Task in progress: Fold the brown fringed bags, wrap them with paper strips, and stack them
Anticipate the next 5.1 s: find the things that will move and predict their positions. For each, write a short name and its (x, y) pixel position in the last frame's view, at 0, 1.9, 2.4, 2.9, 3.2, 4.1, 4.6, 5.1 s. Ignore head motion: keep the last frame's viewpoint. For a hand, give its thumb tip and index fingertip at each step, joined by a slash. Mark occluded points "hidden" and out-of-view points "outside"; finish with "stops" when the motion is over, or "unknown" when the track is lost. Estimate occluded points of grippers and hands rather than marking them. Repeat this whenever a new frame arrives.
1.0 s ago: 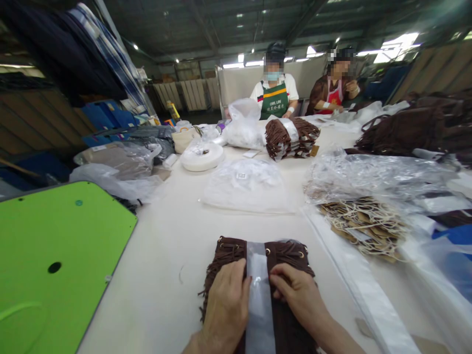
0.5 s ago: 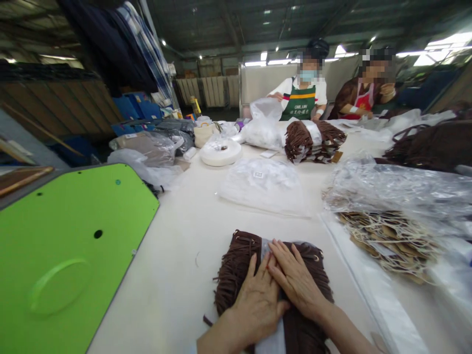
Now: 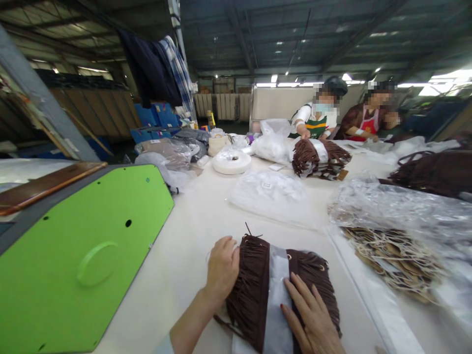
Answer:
brown fringed bag: (277, 300) (272, 261) (272, 261) (272, 261) (272, 261) (272, 261) (267, 258) (258, 253)
brown paper hang tag with string: hidden (390, 257) (449, 239) (391, 282) (353, 277) hidden hidden hidden
right hand: (285, 308)/(287, 278) (402, 261)/(383, 253) (451, 222)/(435, 233) (385, 244)/(375, 258) (351, 251)/(345, 264) (276, 232)/(274, 240) (259, 227)/(258, 234) (255, 230)/(255, 239)

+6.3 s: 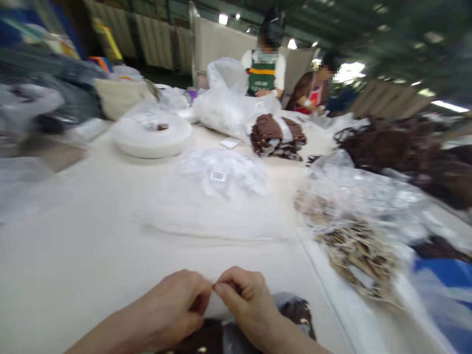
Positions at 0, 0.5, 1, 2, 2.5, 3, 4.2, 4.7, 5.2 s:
brown fringed bag: (240, 334) (240, 334) (217, 349) outside outside outside outside outside outside

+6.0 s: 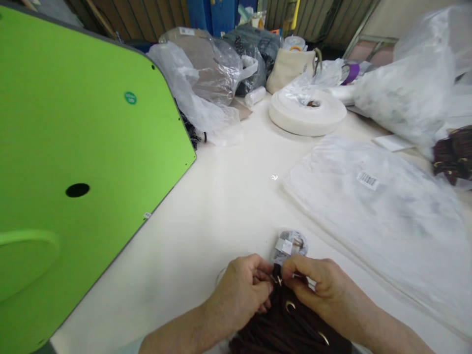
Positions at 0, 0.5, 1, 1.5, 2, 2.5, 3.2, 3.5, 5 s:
brown fringed bag: (295, 329) (297, 335) (297, 335) (297, 335) (297, 335) (297, 335) (297, 335) (290, 315) outside
left hand: (268, 291)/(276, 282) (270, 286)/(277, 298) (251, 283)/(257, 292) (267, 286)/(272, 296) (263, 282)/(267, 291) (261, 284)/(265, 292) (258, 288)/(262, 295) (227, 295)/(233, 302) (253, 289)/(260, 288)
right hand: (296, 281)/(289, 291) (293, 277)/(287, 287) (294, 279)/(284, 285) (293, 278)/(283, 284) (292, 277)/(283, 284) (293, 278)/(283, 285) (289, 278)/(279, 281) (293, 278)/(282, 282) (295, 292)/(278, 284)

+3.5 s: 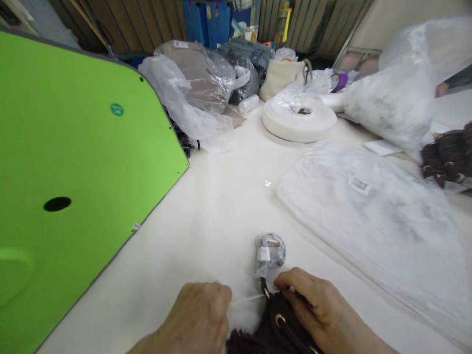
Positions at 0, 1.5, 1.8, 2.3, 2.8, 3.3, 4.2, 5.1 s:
brown fringed bag: (280, 332) outside stops
brown paper hang tag with string: hidden hidden hidden hidden (299, 307) (315, 291) (246, 350) (222, 322)
left hand: (219, 310)/(225, 316) (246, 303)/(252, 301) (248, 318)/(251, 309) (246, 315)/(249, 304) (236, 315)/(240, 299) (242, 351)/(240, 339) outside outside/(221, 338)
right hand: (286, 289)/(275, 294) (288, 305)/(270, 297) (273, 311)/(260, 306) (267, 304)/(258, 306) (306, 295)/(292, 279) (313, 288)/(311, 288) (256, 338)/(261, 344) (261, 342)/(235, 292)

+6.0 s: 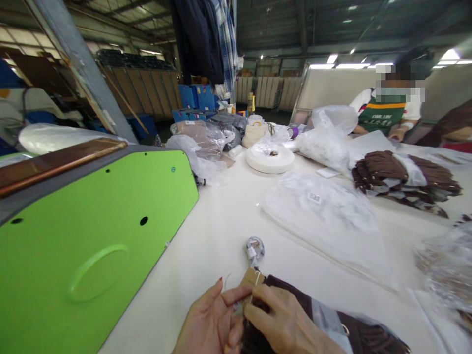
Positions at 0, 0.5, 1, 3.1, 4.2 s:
brown fringed bag: (321, 325) (321, 325) (311, 318) (328, 329) outside
brown paper hang tag with string: (251, 283) hidden hidden hidden (221, 292)
right hand: (254, 315)/(246, 319) (276, 261)/(268, 254) (268, 251)/(262, 245) (289, 311)/(283, 305) outside

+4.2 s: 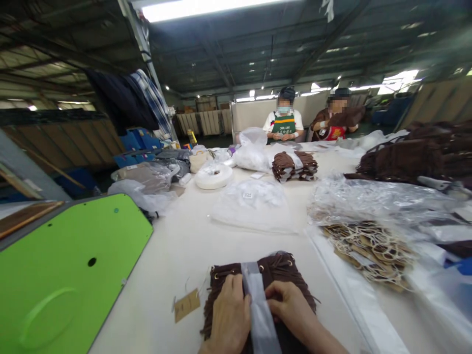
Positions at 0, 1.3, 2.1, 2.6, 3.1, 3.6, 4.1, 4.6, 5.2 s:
brown fringed bag: (257, 307) (257, 298) (263, 289) (261, 277) (260, 286) (263, 292) (272, 313) (284, 339) (291, 334)
left hand: (241, 289)/(246, 277) (274, 297)/(268, 271) (277, 296)/(272, 271) unknown
right hand: (270, 305)/(263, 304) (310, 264)/(299, 263) (296, 279)/(283, 270) (293, 258)/(286, 260) (277, 267)/(271, 263) (267, 270)/(280, 274) outside (343, 338)/(331, 325) outside/(308, 349)

